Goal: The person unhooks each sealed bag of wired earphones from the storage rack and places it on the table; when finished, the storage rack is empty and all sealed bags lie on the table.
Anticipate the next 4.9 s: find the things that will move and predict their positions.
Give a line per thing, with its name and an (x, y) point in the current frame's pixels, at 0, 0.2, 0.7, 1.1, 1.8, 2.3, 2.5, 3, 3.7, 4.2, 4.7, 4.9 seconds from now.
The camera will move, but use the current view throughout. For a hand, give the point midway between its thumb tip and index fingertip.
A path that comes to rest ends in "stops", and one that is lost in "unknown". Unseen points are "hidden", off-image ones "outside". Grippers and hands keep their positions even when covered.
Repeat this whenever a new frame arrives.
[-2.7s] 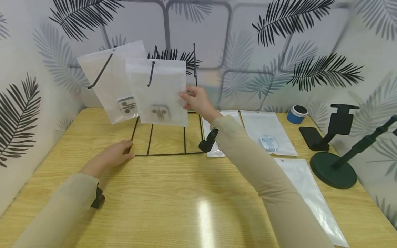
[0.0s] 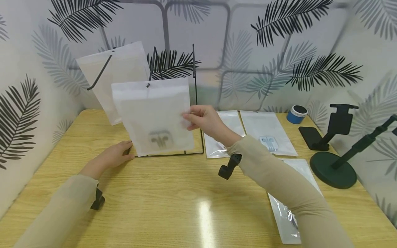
sealed bag of gray earphones: (156, 118) (154, 119) (155, 124) (170, 138) (207, 156) (225, 175) (228, 182) (234, 192) (236, 202) stops
right hand: (185, 117) (185, 120) (189, 126) (202, 136) (233, 153) (248, 169) (250, 173) (256, 179) (257, 188) (255, 188) (255, 179) (250, 170)

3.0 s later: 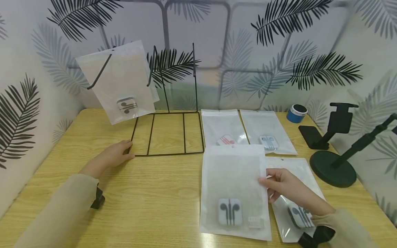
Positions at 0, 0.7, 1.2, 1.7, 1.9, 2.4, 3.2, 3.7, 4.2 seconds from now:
sealed bag of gray earphones: (234, 191) (236, 201) stops
right hand: (256, 178) (257, 187) (255, 187) (255, 178) (250, 169) (223, 148) (200, 141) (195, 146) (194, 150)

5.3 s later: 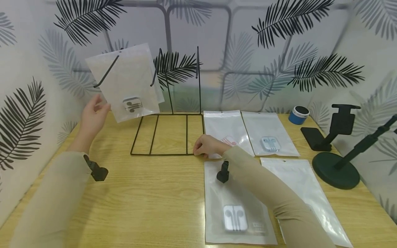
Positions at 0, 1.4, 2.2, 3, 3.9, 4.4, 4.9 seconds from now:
sealed bag of black earphones: (125, 83) (128, 87) (127, 96) (124, 105) (114, 121) (109, 129) (127, 145)
left hand: (112, 100) (124, 101) (122, 106) (118, 117) (105, 129) (99, 136) (115, 149)

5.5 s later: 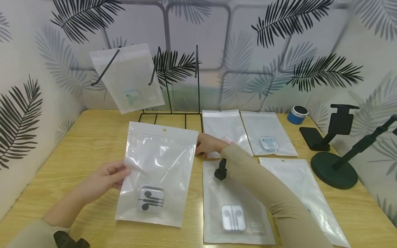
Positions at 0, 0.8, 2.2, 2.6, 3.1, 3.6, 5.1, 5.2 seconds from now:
sealed bag of black earphones: (157, 174) (157, 197) (168, 201) stops
left hand: (141, 167) (141, 185) (145, 195) (143, 183) (127, 130) (105, 88) (120, 88) (120, 89)

